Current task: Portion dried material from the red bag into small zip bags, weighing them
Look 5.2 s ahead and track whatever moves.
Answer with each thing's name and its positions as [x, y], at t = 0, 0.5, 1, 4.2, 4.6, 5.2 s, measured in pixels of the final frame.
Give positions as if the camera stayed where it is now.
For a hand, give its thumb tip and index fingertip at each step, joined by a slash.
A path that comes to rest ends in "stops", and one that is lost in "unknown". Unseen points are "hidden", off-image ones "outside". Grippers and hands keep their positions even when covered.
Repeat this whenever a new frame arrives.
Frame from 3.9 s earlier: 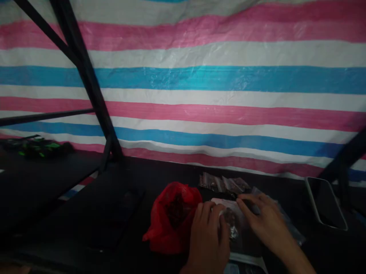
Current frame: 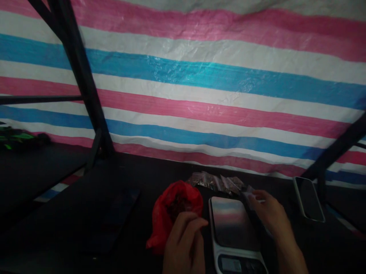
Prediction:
small clear zip bag: [249, 197] [255, 199] [205, 228] hidden [168, 247] [173, 231]
small clear scoop cup: hidden hidden hidden hidden [176, 209] [187, 198]
red plastic bag: [176, 214] [176, 214] [176, 214] [176, 214] [169, 209] [171, 212]
right hand: [248, 193]/[249, 194] [254, 198]/[256, 195] unknown

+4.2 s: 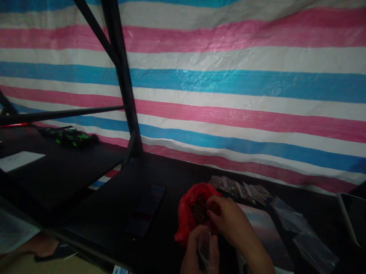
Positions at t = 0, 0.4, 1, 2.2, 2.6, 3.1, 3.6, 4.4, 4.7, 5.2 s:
small clear zip bag: hidden [194, 241] [198, 227] [211, 223] [186, 220] [179, 212] [172, 208] [167, 208] [167, 206] [190, 221]
small clear scoop cup: hidden [199, 208] [211, 198] [218, 208] [207, 198] [197, 200] [195, 206] [192, 204] [192, 205] [208, 208]
right hand: [212, 210]/[206, 205] [204, 215]/[197, 208] [213, 195]/[210, 195] [223, 218]/[213, 201] [212, 203]/[207, 194] [202, 200]/[196, 194] [199, 207]/[195, 202] [195, 208]/[194, 205] [199, 204]/[194, 204] [213, 210]/[209, 205]

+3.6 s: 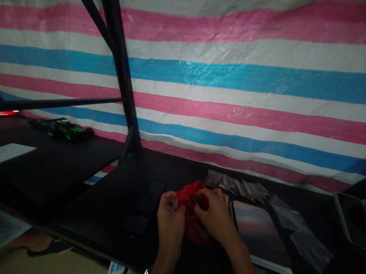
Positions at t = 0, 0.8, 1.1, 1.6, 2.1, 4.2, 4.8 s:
small clear zip bag: [172, 205] [167, 205] [166, 203] [190, 218] [182, 214] [189, 210] [196, 230]
small clear scoop cup: [194, 203] [192, 201] [192, 202] [208, 205] [207, 210] [194, 199] [203, 213]
red plastic bag: [193, 211] [192, 212] [193, 214] [205, 208] stops
left hand: [182, 204]/[176, 196] [180, 202]/[173, 195] [178, 199]/[172, 193] [197, 214]/[185, 195] [192, 217]/[185, 193] [202, 203]/[192, 195] [207, 222]/[201, 222]
right hand: [199, 204]/[195, 199] [195, 206]/[193, 202] [199, 201]/[194, 201] [213, 207]/[208, 202] [211, 215]/[206, 209] [204, 208]/[196, 195] [211, 217]/[205, 212]

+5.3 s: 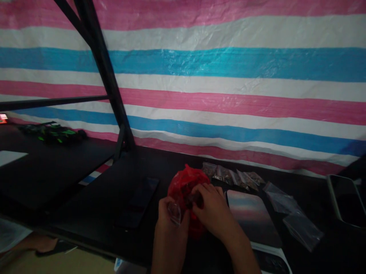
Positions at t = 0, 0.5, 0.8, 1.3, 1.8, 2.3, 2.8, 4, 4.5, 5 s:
small clear zip bag: [174, 213] [163, 204] [164, 202] [176, 204] [176, 202] [169, 204] [165, 200] [174, 201] [168, 197] [178, 196]
small clear scoop cup: [192, 201] [187, 202] [186, 200] [193, 189] [180, 193] [192, 211] [193, 196] [180, 188] [191, 191] hidden
left hand: [186, 208]/[176, 204] [178, 200]/[167, 197] [180, 196]/[166, 193] [186, 194]/[180, 193] [184, 197]/[181, 193] [177, 205]/[173, 201] [177, 200]/[172, 196] [186, 194]/[181, 192] [179, 189]/[172, 187] unknown
right hand: [197, 203]/[191, 198] [189, 206]/[188, 205] [189, 201]/[189, 202] [196, 189]/[196, 188] [185, 204]/[178, 192] [201, 218]/[190, 213] [196, 197]/[194, 195] [184, 196]/[180, 189] [195, 191]/[192, 189] [184, 209]/[181, 206]

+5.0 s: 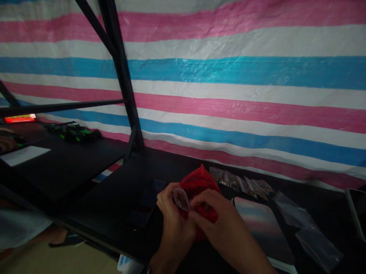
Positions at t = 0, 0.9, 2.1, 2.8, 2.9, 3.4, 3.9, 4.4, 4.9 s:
small clear zip bag: [185, 199] [208, 197] [260, 222] [260, 222] [260, 222] [261, 223] [241, 217] [204, 211] [195, 212]
right hand: [192, 213]/[189, 209] [217, 186]/[215, 190] [288, 203]/[279, 205] [270, 198]/[266, 203] [269, 200]/[265, 205] [264, 203]/[260, 207] [241, 196]/[238, 196] [203, 194]/[195, 197] [192, 198]/[186, 196]

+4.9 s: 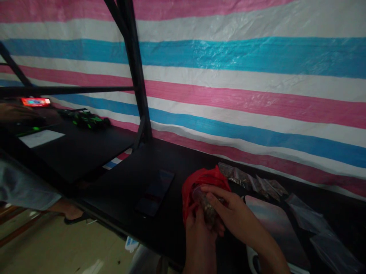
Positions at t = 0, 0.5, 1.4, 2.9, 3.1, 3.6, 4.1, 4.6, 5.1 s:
small clear zip bag: [206, 206] [211, 202] [277, 219] [275, 220] [270, 227] [182, 209] [187, 192] [185, 186] [181, 184]
left hand: [202, 205]/[204, 202] [205, 194]/[199, 195] [232, 204]/[233, 197] [243, 221]/[248, 214] [279, 237]/[258, 205] [193, 198]/[187, 203] [190, 192]/[190, 194] [195, 189]/[191, 189] [194, 182]/[187, 183]
right hand: [203, 192]/[196, 189] [215, 186]/[209, 182] [283, 202]/[280, 205] [281, 203]/[275, 204] [276, 213]/[275, 221] [204, 191]/[203, 192] [203, 195]/[201, 193] [204, 191]/[201, 187] [207, 188]/[206, 188]

